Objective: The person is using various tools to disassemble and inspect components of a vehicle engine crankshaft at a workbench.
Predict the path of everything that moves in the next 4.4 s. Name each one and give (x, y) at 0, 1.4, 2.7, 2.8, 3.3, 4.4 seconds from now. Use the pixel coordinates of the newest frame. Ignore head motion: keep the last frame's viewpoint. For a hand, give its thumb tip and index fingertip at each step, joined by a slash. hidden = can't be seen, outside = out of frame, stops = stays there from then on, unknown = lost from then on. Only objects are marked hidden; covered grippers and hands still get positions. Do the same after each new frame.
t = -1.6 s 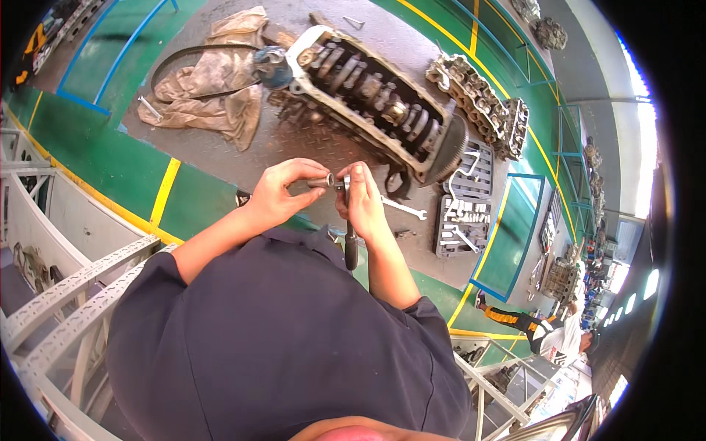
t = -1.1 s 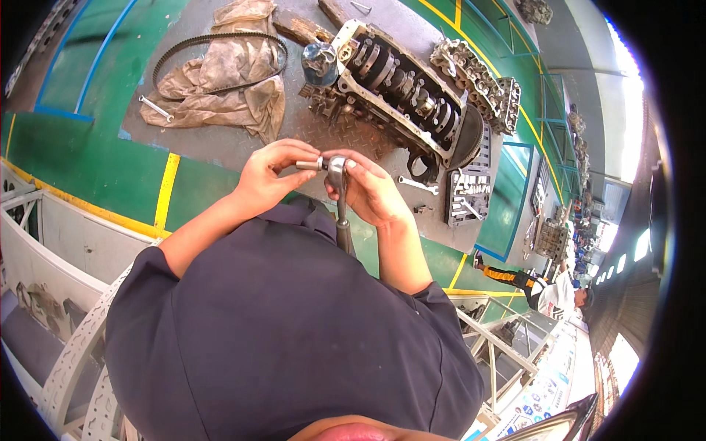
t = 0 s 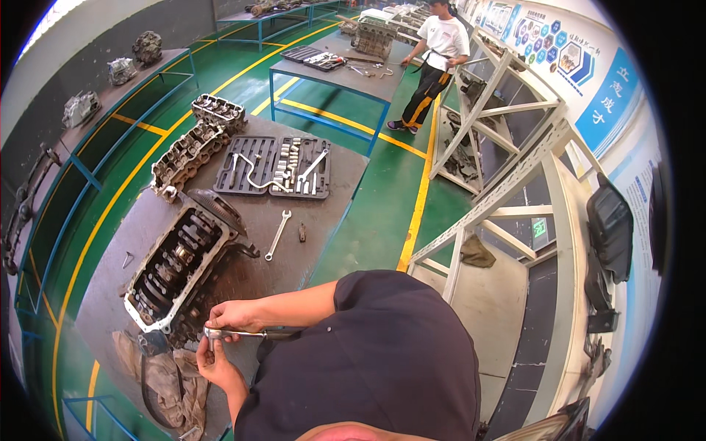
ratchet wrench with dark grip: (249, 333) (155, 304) (184, 329) (191, 324) (160, 334) (173, 316)
left hand: (214, 340)/(204, 334) (227, 391)/(228, 388) (185, 371)/(183, 368) (151, 353)/(146, 351) (145, 306)/(144, 303) (142, 307)/(140, 303)
right hand: (205, 321)/(212, 325) (155, 309)/(162, 302) (154, 312)/(165, 318) (161, 315)/(169, 309) (167, 329)/(170, 323) (178, 319)/(193, 325)

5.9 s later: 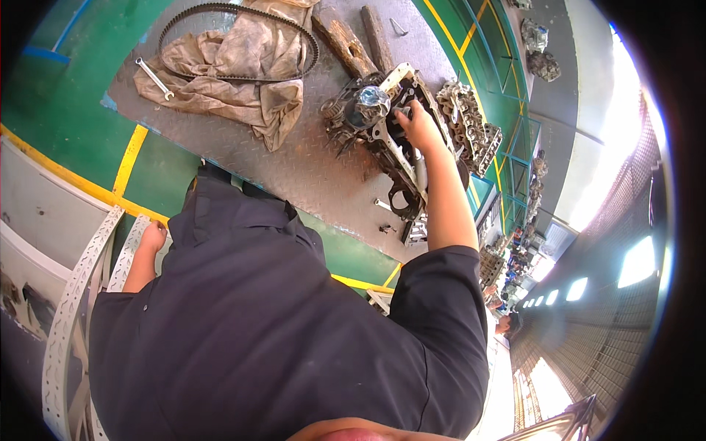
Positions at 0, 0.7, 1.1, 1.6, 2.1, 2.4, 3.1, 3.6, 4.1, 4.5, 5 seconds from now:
ratchet wrench with dark grip: (419, 161) (377, 142) (405, 158) (392, 155) (379, 153) (371, 151) (380, 158) (387, 163) (372, 151) (376, 152) (384, 158)
left hand: (163, 226)/(161, 223) (164, 202)/(166, 202) (162, 200)/(165, 198) (163, 203)/(166, 203) (164, 199)/(165, 198) (170, 169)/(172, 171) (163, 172)/(164, 174) (155, 197)/(157, 197) (156, 191)/(158, 189) stops

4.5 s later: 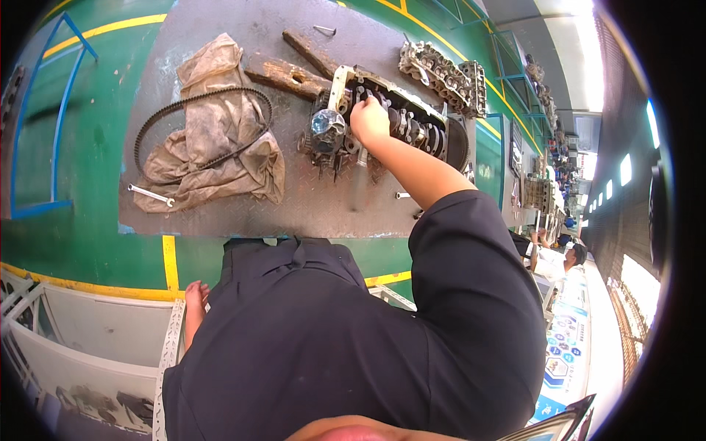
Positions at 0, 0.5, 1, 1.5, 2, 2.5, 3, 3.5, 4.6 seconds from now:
ratchet wrench with dark grip: (362, 161) (373, 162) (384, 164) (391, 163) (398, 161) hidden hidden hidden hidden

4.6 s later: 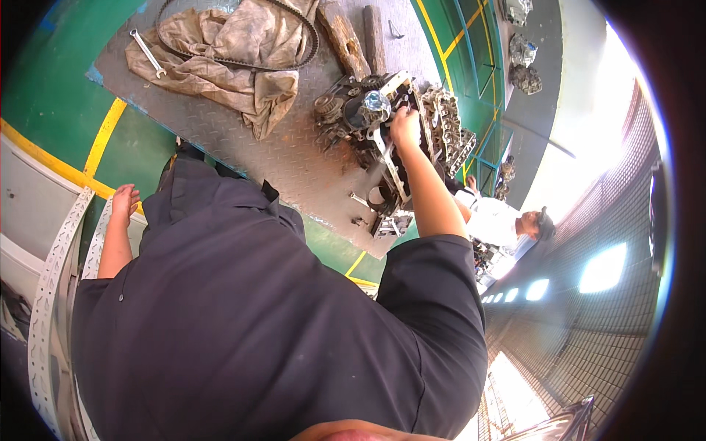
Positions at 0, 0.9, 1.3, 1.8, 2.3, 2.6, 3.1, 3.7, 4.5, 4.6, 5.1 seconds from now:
ratchet wrench with dark grip: hidden (350, 138) (358, 145) (367, 153) (380, 148) (356, 132) (385, 146) (381, 132) (363, 109) (366, 110) (350, 110)
left hand: (130, 183)/(133, 182) (132, 178)/(131, 179) (135, 150)/(135, 153) (134, 147)/(133, 149) (156, 138)/(154, 138) (335, 145)/(340, 143) (184, 181)/(182, 178) (358, 148)/(368, 138) (397, 112)/(396, 102) (398, 112)/(397, 102) (392, 105)/(393, 90)
right hand: (400, 103)/(401, 108) (400, 105)/(401, 114) (391, 102)/(393, 99) (390, 101)/(393, 103) (355, 171)/(378, 171) (333, 154)/(336, 151) (374, 171)/(370, 170) (297, 192)/(294, 188) (321, 223)/(317, 222) (322, 221)/(318, 221) (317, 216)/(314, 215)

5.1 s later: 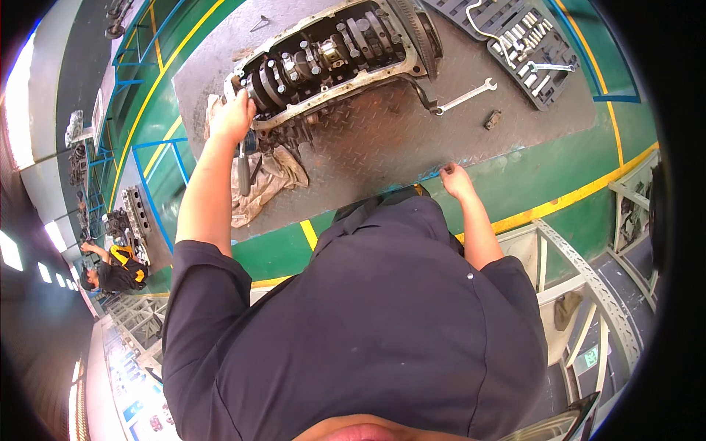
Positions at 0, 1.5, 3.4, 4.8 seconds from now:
ratchet wrench with dark grip: (243, 152) (249, 148) (249, 145) (324, 295)
left hand: (252, 98)/(243, 93) (246, 94)/(241, 99) (248, 94)/(243, 94) (310, 277)/(314, 280)
right hand: (442, 167)/(446, 168) (430, 161)/(433, 161) (432, 166)/(436, 166) (257, 99)/(259, 96)

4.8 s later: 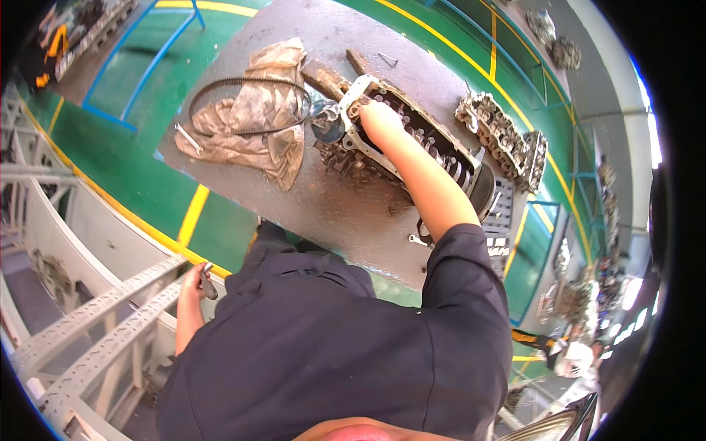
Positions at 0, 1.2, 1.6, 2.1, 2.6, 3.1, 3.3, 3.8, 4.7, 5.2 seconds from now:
ratchet wrench with dark grip: (205, 284) (196, 260) (200, 258) (198, 258) (201, 259) (196, 257) (199, 260) hidden hidden (184, 247)
chrome deep socket: (207, 268) (197, 251) (200, 249) (198, 249) (202, 249) (196, 247) (199, 249) hidden hidden (189, 235)
left hand: (203, 258)/(205, 263) (197, 243)/(193, 249) (199, 241)/(196, 246) (198, 244)/(194, 250) (200, 242)/(198, 247) (194, 240)/(191, 247) (198, 241)/(195, 247) (220, 216)/(218, 219) (191, 243)/(194, 237) (189, 226)/(188, 230)
right hand: (368, 117)/(368, 115) (376, 122)/(383, 113) (368, 124)/(377, 112) (376, 127)/(378, 116) (373, 121)/(377, 110) (374, 123)/(381, 112) (376, 124)/(378, 115) (371, 122)/(377, 114) (375, 122)/(378, 114) (367, 119)/(376, 104)

